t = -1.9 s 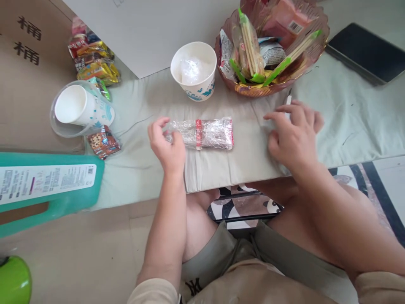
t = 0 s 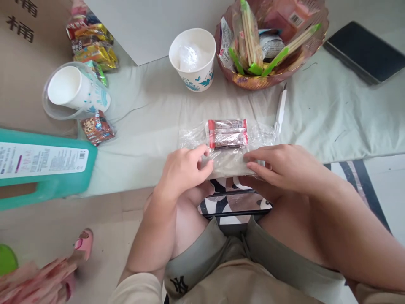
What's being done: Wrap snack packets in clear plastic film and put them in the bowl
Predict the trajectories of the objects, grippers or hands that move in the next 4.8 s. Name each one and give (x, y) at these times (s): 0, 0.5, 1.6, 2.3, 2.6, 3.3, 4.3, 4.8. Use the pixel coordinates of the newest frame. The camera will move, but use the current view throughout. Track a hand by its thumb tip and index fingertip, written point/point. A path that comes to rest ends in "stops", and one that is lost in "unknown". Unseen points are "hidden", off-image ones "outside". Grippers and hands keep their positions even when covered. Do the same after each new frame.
red-edged dark snack packets: (228, 134) (228, 134) (221, 144) (293, 64) (269, 29) stops
clear plastic film: (228, 144) (226, 143) (217, 140) (228, 136) (225, 137) (217, 143) (210, 131) (225, 140)
left hand: (206, 162)/(206, 161) (192, 131)/(184, 122) (203, 110)/(209, 111) (192, 109)/(206, 116) (192, 108)/(206, 118) (176, 119)/(189, 128) (177, 153)/(176, 163) (178, 158)/(172, 168)
right hand: (250, 163)/(249, 163) (253, 145)/(257, 114) (219, 153)/(213, 133) (256, 88)/(268, 86) unknown

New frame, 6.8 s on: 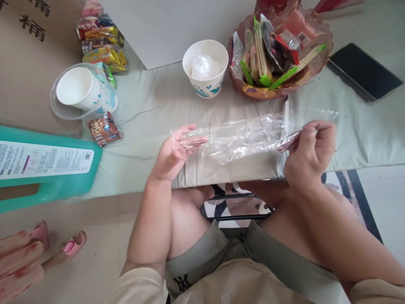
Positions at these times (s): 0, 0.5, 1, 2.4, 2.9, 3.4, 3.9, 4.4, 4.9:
clear plastic film: (247, 139) (260, 148) (265, 155) (236, 160) (238, 164) (229, 152) (227, 160) (226, 145) (233, 145)
left hand: (177, 153)/(195, 130) (220, 165)/(233, 163) (238, 180)/(250, 166) (199, 129)/(193, 118) (217, 141)/(212, 133) (185, 116)/(181, 117) (195, 125)/(193, 123) (233, 214)/(239, 171) (209, 176)/(215, 173)
right hand: (310, 125)/(303, 131) (324, 113)/(316, 120) (339, 103)/(326, 113) (284, 119)/(285, 120) (280, 123)/(274, 120) unknown

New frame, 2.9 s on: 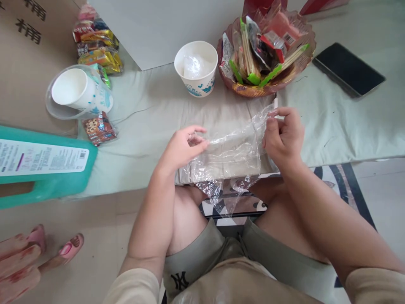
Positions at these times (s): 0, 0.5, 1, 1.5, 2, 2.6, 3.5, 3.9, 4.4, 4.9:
clear plastic film: (229, 160) (221, 149) (220, 157) (218, 143) (224, 142) (227, 133) (222, 133) (221, 135) (226, 136) (230, 135)
left hand: (208, 138)/(203, 131) (177, 115)/(173, 116) (188, 124)/(186, 121) (224, 209)/(230, 167) (200, 172)/(207, 170) (186, 134)/(187, 140) (219, 141)/(227, 132) (200, 129)/(200, 112) (198, 144)/(195, 148) (200, 133)/(194, 138)

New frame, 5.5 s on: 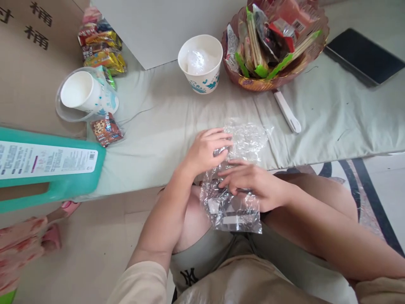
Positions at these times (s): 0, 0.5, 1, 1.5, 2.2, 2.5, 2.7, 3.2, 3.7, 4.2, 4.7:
clear plastic film: (234, 173) (231, 124) (228, 130) (232, 125) (233, 125) (233, 126) (235, 130) (233, 134) (230, 131) (227, 134) (232, 142)
left hand: (224, 149)/(234, 147) (211, 158)/(222, 140) (222, 153)/(223, 162) (218, 133)/(217, 137) (231, 148)/(231, 139) (221, 145)/(228, 143) (218, 144)/(221, 139) (211, 137)/(211, 123) (219, 137)/(228, 128) (208, 125)/(215, 115) (240, 142)/(234, 142)
right hand: (236, 196)/(236, 200) (255, 145)/(241, 153) (261, 120)/(248, 134) (257, 121)/(255, 113) (242, 147)/(239, 138) (242, 152)/(238, 140) (251, 142)/(250, 141) (252, 131)/(258, 112) (237, 142)/(229, 129) (245, 133)/(241, 138) (239, 145)/(239, 140)

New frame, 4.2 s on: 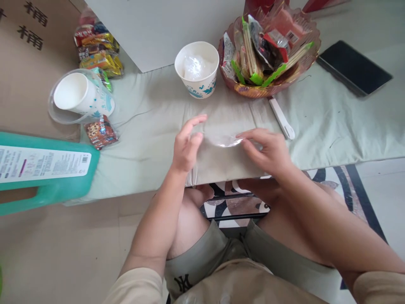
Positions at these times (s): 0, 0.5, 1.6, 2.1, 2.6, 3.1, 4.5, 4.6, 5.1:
clear plastic film: (223, 139) (227, 148) (217, 128) (210, 56) (197, 68) stops
white utility knife: (282, 118) (282, 118) (282, 118) (282, 118) (282, 118) (282, 118) (259, 128) (256, 126) (246, 125)
bunch of small brown snack packets: (101, 133) (101, 133) (101, 133) (101, 133) (101, 131) (100, 130) (215, 120) (216, 116) (222, 120)
clear plastic film: (102, 133) (102, 133) (102, 133) (102, 133) (101, 131) (100, 130) (218, 120) (218, 116) (224, 119)
left hand: (203, 130)/(211, 120) (235, 148)/(229, 147) (216, 129)/(206, 130) (201, 62)/(200, 65) unknown
right hand: (240, 139)/(236, 143) (234, 151)/(235, 146) (231, 126)/(234, 118) (216, 121)/(215, 119) (214, 121)/(210, 119) (188, 145)/(184, 141) (266, 131)/(265, 127) (263, 132)/(260, 128) (254, 131)/(246, 128)

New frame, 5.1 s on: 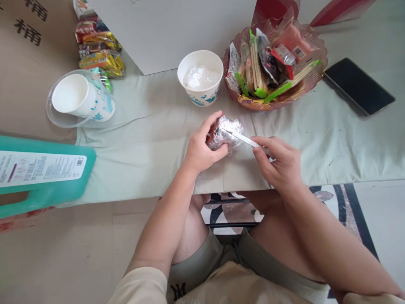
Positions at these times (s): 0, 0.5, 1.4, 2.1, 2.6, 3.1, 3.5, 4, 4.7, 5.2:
white utility knife: (248, 141) (242, 141) (265, 134) (271, 142) stops
bunch of small brown snack packets: (224, 134) (222, 134) (219, 139) (220, 148) (216, 151) (222, 149) (217, 142) (217, 144) (220, 152) (220, 152)
clear plastic film: (227, 133) (224, 134) (219, 139) (218, 147) (214, 150) (220, 149) (224, 143) (218, 146) (217, 164) (219, 163)
left hand: (229, 145)/(222, 112) (229, 145)/(217, 111) (222, 145)/(220, 136) (202, 135)/(200, 139) (203, 141)/(199, 134) (198, 129)/(194, 130) (185, 130)/(179, 126) (194, 135)/(197, 132) (194, 179)/(192, 186) (198, 153)/(193, 137)
right hand: (255, 148)/(248, 143) (251, 148)/(242, 143) (262, 140)/(262, 132) (228, 154)/(229, 137) (225, 157)/(223, 153) (243, 145)/(246, 146) (269, 140)/(262, 138) (243, 147)/(240, 135) (244, 180)/(239, 178) (240, 149)/(242, 122)

